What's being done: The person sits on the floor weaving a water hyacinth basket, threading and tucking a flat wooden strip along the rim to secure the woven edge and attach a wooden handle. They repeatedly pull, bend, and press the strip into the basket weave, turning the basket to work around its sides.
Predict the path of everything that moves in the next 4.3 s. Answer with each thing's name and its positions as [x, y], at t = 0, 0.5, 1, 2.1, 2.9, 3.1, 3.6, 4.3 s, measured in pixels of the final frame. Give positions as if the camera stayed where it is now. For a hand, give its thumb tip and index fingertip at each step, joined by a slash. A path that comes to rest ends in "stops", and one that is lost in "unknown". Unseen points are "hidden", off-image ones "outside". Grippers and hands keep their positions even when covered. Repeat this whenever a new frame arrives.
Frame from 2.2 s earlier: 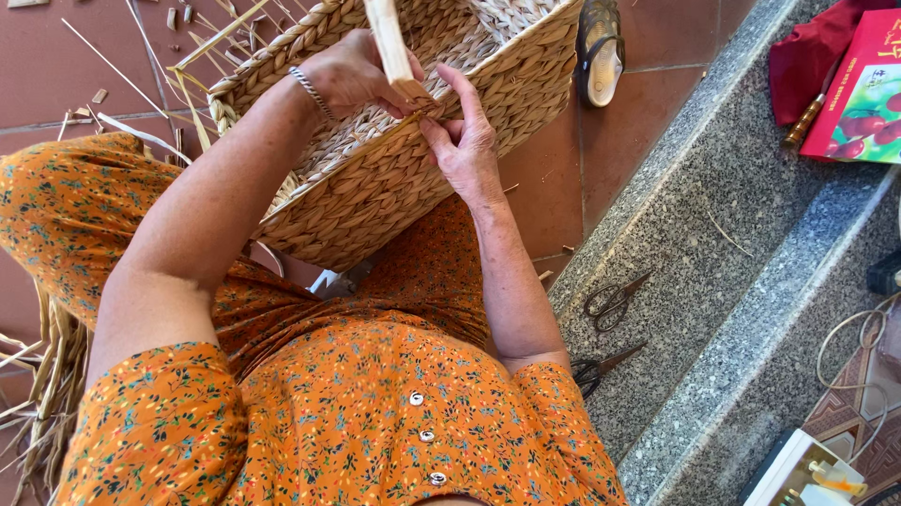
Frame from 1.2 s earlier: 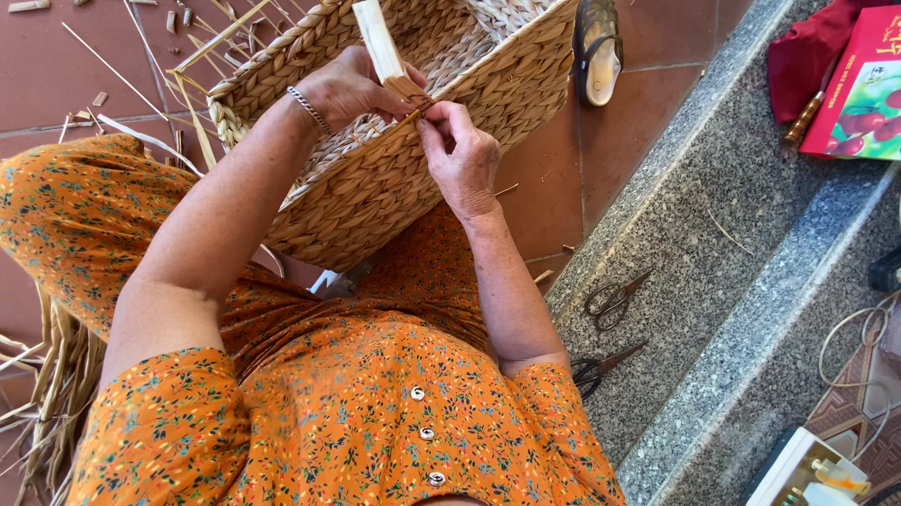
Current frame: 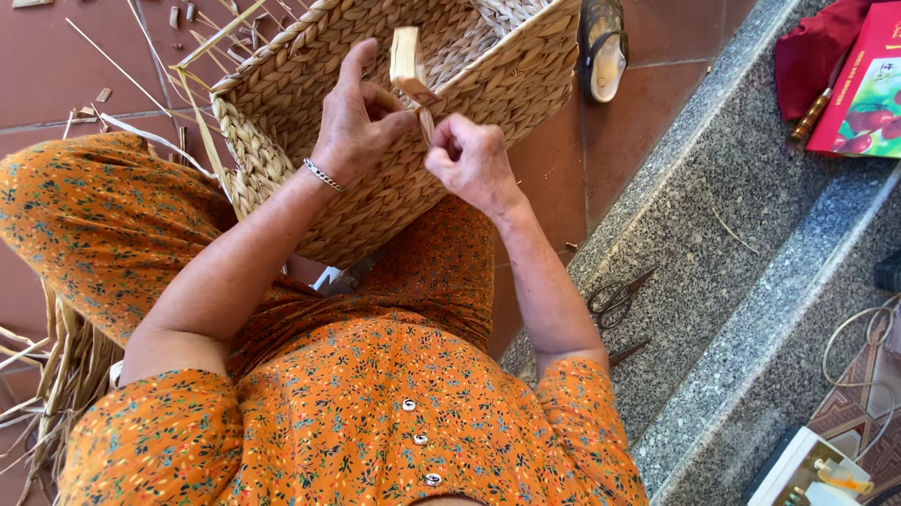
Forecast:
flat tan weaving strip: [405, 59] [429, 153] [432, 194] [413, 210] [416, 208] [423, 170] [325, 53] [331, 47]
left hand: [406, 118]/[370, 42] [403, 125]/[405, 48] [415, 117]/[422, 97] [402, 142]/[419, 99] [409, 156]/[418, 120] [402, 119]/[401, 108] [307, 38]/[297, 35] [285, 21]/[294, 36]
right hand: [440, 145]/[439, 147] [446, 256]/[452, 254] [446, 309]/[460, 296] [406, 201]/[421, 219] [420, 101]/[427, 101] [424, 95]/[426, 95] [416, 104]/[422, 98] [415, 127]/[430, 74]

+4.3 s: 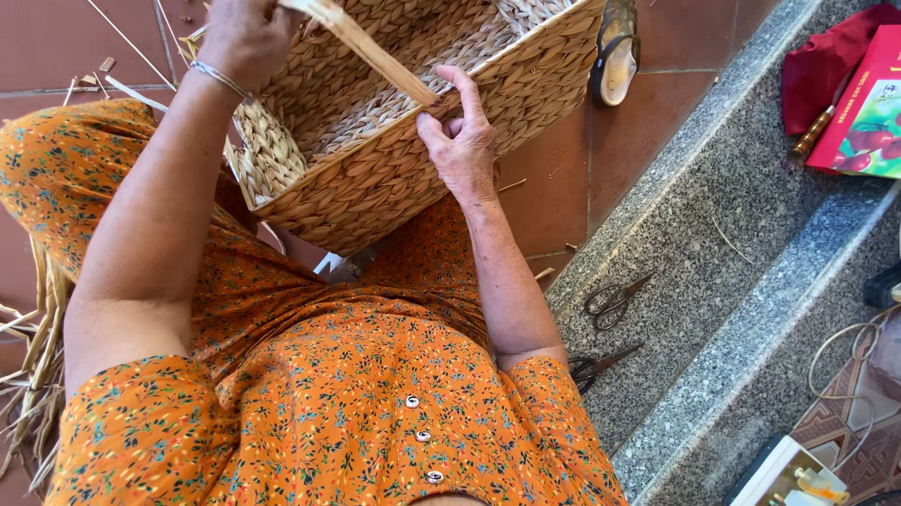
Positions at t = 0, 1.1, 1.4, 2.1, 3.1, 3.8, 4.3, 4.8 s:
flat tan weaving strip: [345, 31] [387, 39] [392, 39] [437, 177] [414, 189] [345, 92] [350, 50] [362, 54]
left hand: [300, 0]/[307, 17] [412, 97]/[413, 83] [418, 101]/[416, 85] [413, 107]/[412, 97] [396, 131]/[410, 103] [387, 101]/[392, 85] [329, 3]/[321, 23] [328, 35]/[325, 26]
right hand: [425, 118]/[444, 65] [421, 116]/[440, 104] [420, 124]/[433, 113] [464, 239]/[467, 239] [408, 185]/[418, 204] [414, 153]/[408, 159] [418, 117]/[435, 73] [410, 129]/[446, 66]

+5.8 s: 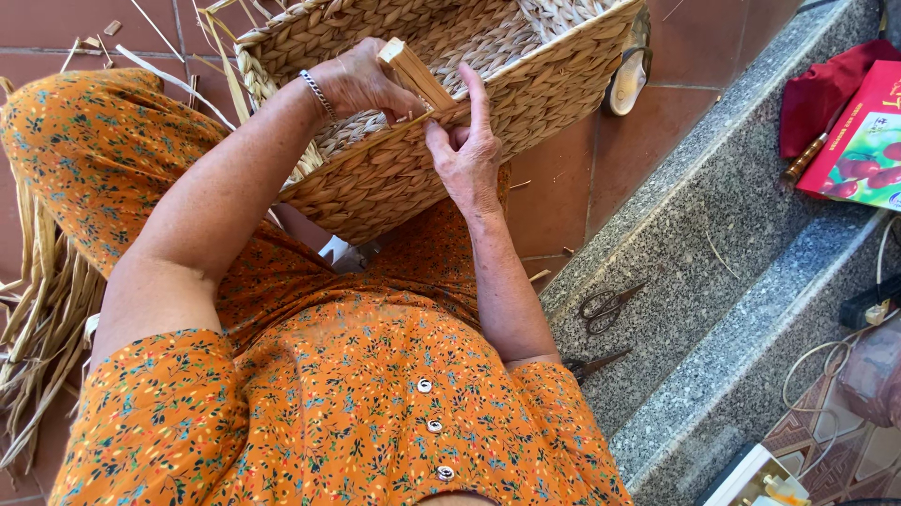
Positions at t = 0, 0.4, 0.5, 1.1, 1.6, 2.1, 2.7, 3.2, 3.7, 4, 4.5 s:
woven water hyacinth basket: [425, 90] [426, 88] [427, 85] [426, 84] [418, 92] [418, 93] [424, 75] [429, 59] [436, 64] [438, 70] [435, 72]
flat tan weaving strip: [405, 65] [401, 65] [410, 59] [428, 164] [425, 162] [413, 190] [420, 177] [463, 149] [452, 155] [453, 160] [370, 6]
left hand: [425, 109]/[425, 95] [421, 103]/[423, 89] [422, 106]/[417, 96] [417, 120]/[422, 103] [413, 111]/[416, 97] [401, 129]/[400, 118] [416, 96]/[406, 95] [434, 67]/[435, 65] [443, 84]/[431, 78] [442, 89]/[446, 60] [417, 40]/[423, 51]
right hand: [433, 126]/[472, 65] [428, 127]/[447, 115] [426, 127]/[438, 126] [448, 228]/[452, 226] [427, 186]/[439, 171] [408, 185]/[416, 202] [469, 163]/[486, 149] [501, 95]/[507, 96] [448, 144]/[452, 164] [455, 153]/[450, 177] [471, 76]/[466, 52]

